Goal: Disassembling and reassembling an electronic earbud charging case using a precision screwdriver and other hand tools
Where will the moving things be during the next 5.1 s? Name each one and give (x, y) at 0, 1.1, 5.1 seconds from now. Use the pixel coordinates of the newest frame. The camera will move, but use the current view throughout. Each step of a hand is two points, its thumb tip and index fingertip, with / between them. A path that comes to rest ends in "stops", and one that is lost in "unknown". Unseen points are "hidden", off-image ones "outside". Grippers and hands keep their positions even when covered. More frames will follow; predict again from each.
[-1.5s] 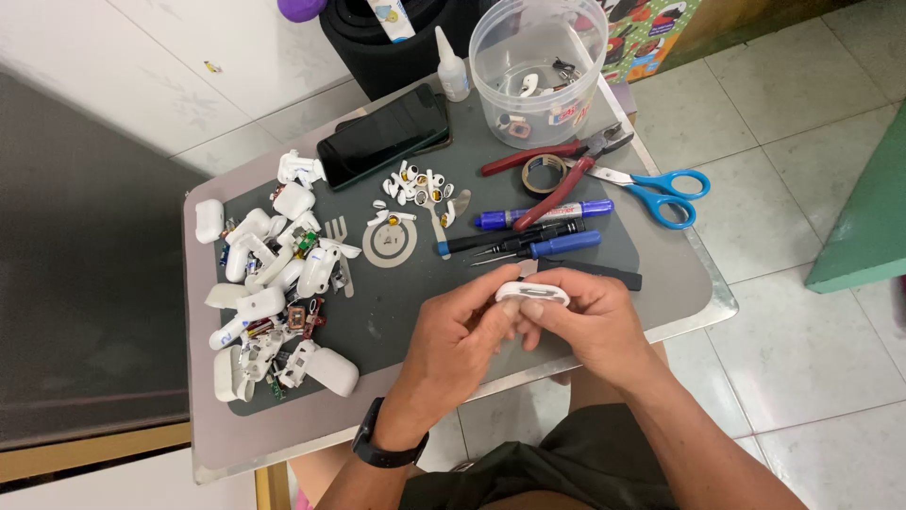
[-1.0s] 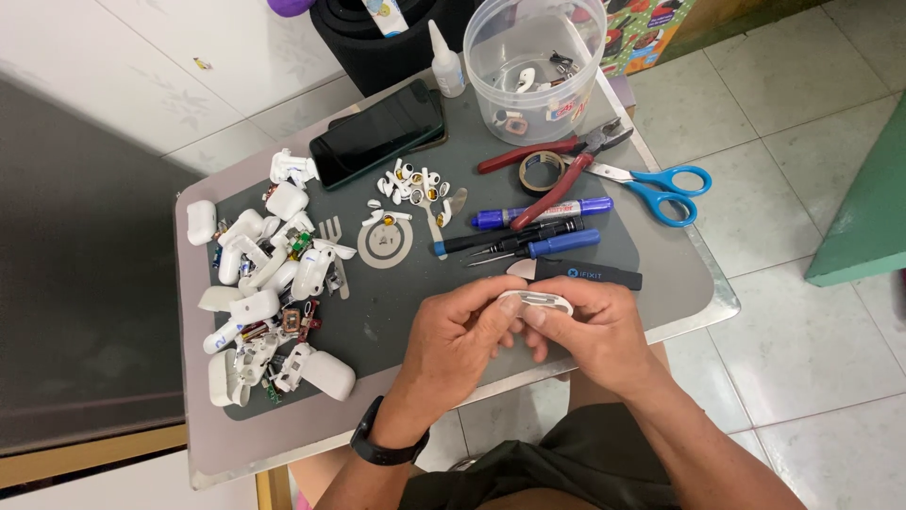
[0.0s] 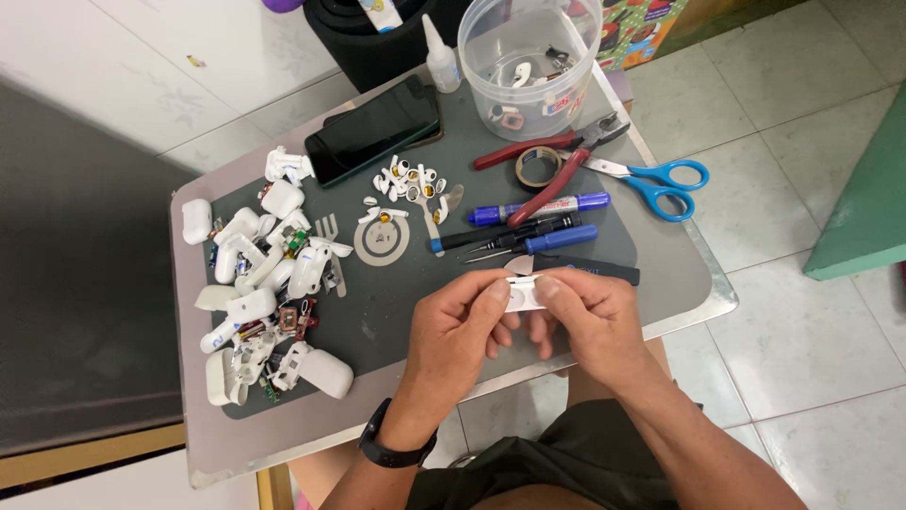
white case lid marked with a blue X: (522, 283) (418, 312) (442, 304)
white inner earbud tray: (524, 297) (484, 302) (484, 302)
hollow white charging case shell: (197, 220) (197, 220) (190, 202)
left hand: (500, 285)/(518, 278) (397, 323)/(397, 299) (185, 216)/(179, 219)

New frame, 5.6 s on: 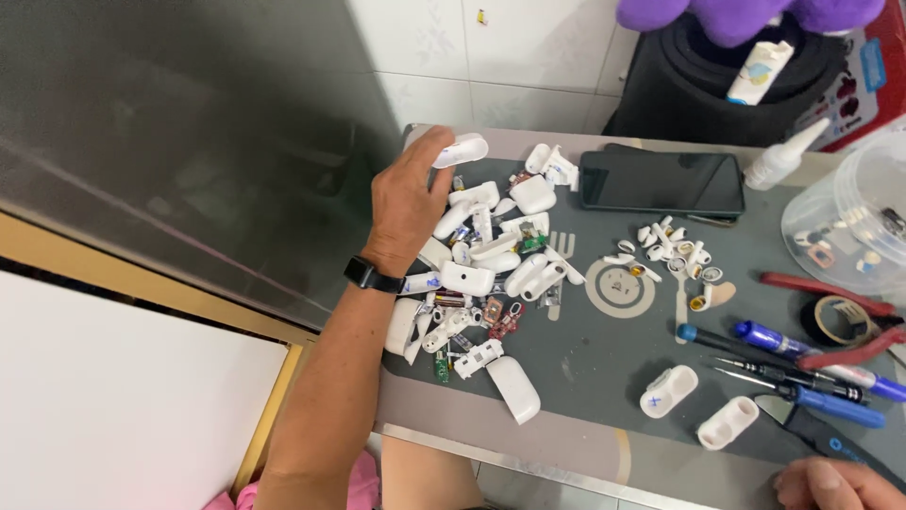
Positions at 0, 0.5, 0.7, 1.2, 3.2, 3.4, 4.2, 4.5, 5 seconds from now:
hollow white charging case shell: (459, 150) (425, 132) (417, 146) (621, 365) (640, 374) stops
small silver battery with yellow tape: hidden (462, 182) (462, 182) (462, 182) (462, 182) (462, 182) (440, 180) (430, 171) (433, 178)
left hand: (444, 164)/(450, 135) (441, 147)/(438, 129) (442, 180)/(428, 149) (642, 396)/(636, 372) unknown
right hand: (809, 461)/(783, 481) (818, 468)/(798, 497) (820, 468)/(799, 487) (819, 468)/(797, 495) (818, 449)/(794, 470) (809, 450)/(784, 470) (811, 454)/(779, 468) (813, 453)/(782, 471) (819, 455)/(790, 467)

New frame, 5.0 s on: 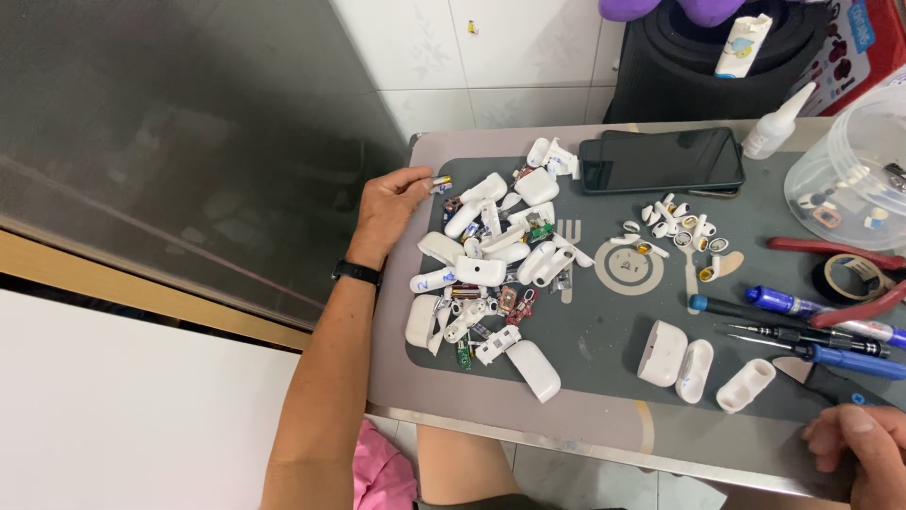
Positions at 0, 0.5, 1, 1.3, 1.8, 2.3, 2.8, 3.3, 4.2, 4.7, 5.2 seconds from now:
small silver battery with yellow tape: (440, 184) (591, 355) (626, 358) stops
small copper charging coil: hidden hidden (448, 207) (442, 198) (434, 186) (431, 184) (417, 179) (532, 354) (614, 386) stops
small blue circuit board: (450, 213) hidden hidden hidden (430, 205) (435, 203) (437, 207) (437, 207) (437, 206) (427, 199) (607, 308)
left hand: (428, 182)/(432, 173) (589, 343)/(607, 336) (510, 229)/(525, 227) (437, 207)/(417, 205) (429, 190)/(431, 189) (421, 187)/(430, 185) (406, 181)/(412, 178) (537, 355)/(544, 353) (424, 208)/(410, 226) (414, 198)/(402, 215) (601, 282)/(605, 312)
right hand: (850, 417)/(822, 432) (847, 410)/(821, 435) (844, 416)/(816, 437) (847, 415)/(821, 429) (853, 414)/(829, 426) (851, 414)/(825, 420) (847, 414)/(820, 421) (849, 416)/(819, 430) (846, 418)/(818, 433) (853, 414)/(819, 435) (865, 418)/(838, 441)

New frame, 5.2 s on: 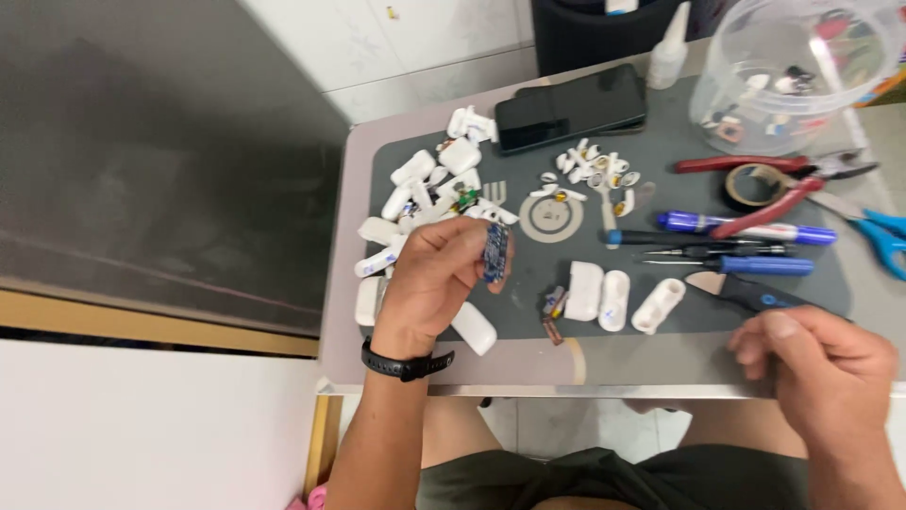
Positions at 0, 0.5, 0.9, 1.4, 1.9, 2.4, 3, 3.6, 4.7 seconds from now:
white case lid marked with a blue X: (613, 300) (613, 300) (613, 300) (613, 300) (613, 300) (613, 300) (613, 300) (612, 285) (615, 257)
white inner earbud tray: (658, 305) (658, 305) (658, 305) (658, 305) (658, 305) (658, 305) (668, 295) (665, 323) (658, 315)
hollow white charging case shell: (583, 290) (583, 290) (583, 290) (589, 272) (573, 228) (559, 235) stops
small blue circuit board: (494, 252) (535, 282) hidden hidden hidden hidden (527, 296) stops
left hand: (482, 230)/(496, 257) (528, 264)/(529, 275) (540, 288)/(533, 311) (597, 282)/(565, 305) (569, 248)/(561, 249) (606, 314)/(599, 282) (636, 301)/(641, 307) (613, 287)/(613, 287) (494, 319)/(477, 286)
right hand: (771, 316)/(751, 342) (769, 316)/(752, 345) (769, 318)/(749, 346) (762, 317)/(744, 345) (764, 316)/(744, 345) (762, 316)/(744, 347) (743, 321)/(739, 317) (689, 339)/(692, 324) (676, 328)/(685, 307)

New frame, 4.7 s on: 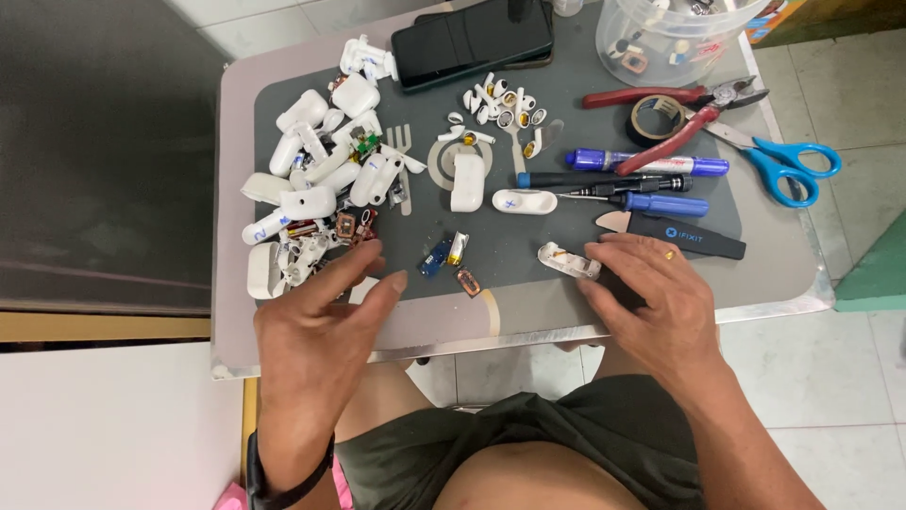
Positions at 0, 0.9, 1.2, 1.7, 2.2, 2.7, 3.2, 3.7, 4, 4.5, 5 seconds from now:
small silver battery with yellow tape: (457, 249) (457, 249) (457, 249) (473, 257) (508, 253) (553, 270) (558, 262) (551, 257) (566, 260) stops
left hand: (394, 281)/(374, 245) (399, 277)/(393, 255) (462, 261)/(454, 230) (461, 242)/(463, 228) (488, 246)/(498, 235) (529, 266)/(533, 254) (554, 284)/(552, 248) (556, 281)/(554, 240) (558, 272)/(569, 247) (555, 268)/(576, 256) (554, 273)/(575, 267)
right hand: (585, 273)/(592, 251) (589, 274)/(582, 254) (582, 272)/(586, 243) (583, 276)/(586, 248) (581, 280)/(584, 257) (555, 287)/(564, 262) (568, 289)/(564, 266) (577, 276)/(575, 262) (609, 287)/(620, 254) (584, 277)/(585, 257) (581, 274)/(581, 255)

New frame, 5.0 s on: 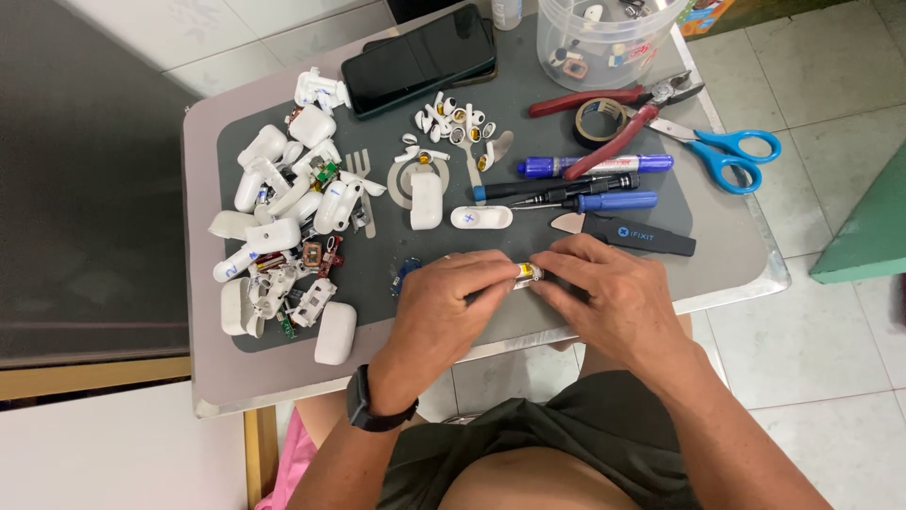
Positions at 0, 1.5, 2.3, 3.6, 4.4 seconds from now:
small blue circuit board: (403, 275) (403, 275) (403, 275) (396, 273) (515, 304)
left hand: (510, 281)/(527, 273) (514, 280)/(530, 265) (501, 268)/(516, 243) (395, 281)/(389, 282) (505, 309)/(519, 306)
right hand: (535, 279)/(533, 261) (541, 279)/(538, 264) (536, 282)/(529, 248) (531, 275)/(533, 255) (534, 316)/(531, 269)

